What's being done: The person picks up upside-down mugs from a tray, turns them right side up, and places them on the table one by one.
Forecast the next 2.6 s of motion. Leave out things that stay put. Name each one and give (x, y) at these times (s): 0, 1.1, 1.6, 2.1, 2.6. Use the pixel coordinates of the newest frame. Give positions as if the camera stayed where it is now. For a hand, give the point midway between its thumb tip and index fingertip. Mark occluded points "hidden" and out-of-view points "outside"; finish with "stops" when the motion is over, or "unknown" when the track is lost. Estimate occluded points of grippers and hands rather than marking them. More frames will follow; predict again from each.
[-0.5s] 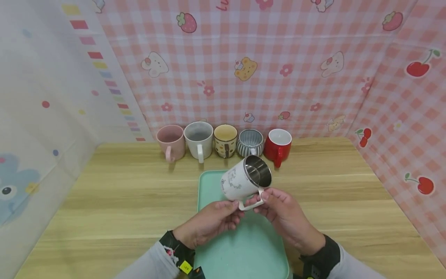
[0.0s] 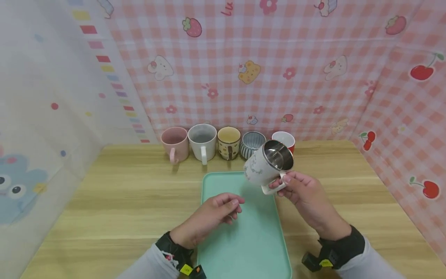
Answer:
white patterned mug with steel interior: (268, 164) (317, 135) (308, 144) stops
left hand: (240, 199) (227, 206) stops
right hand: (277, 178) (311, 142) (304, 148) (305, 149) (309, 148)

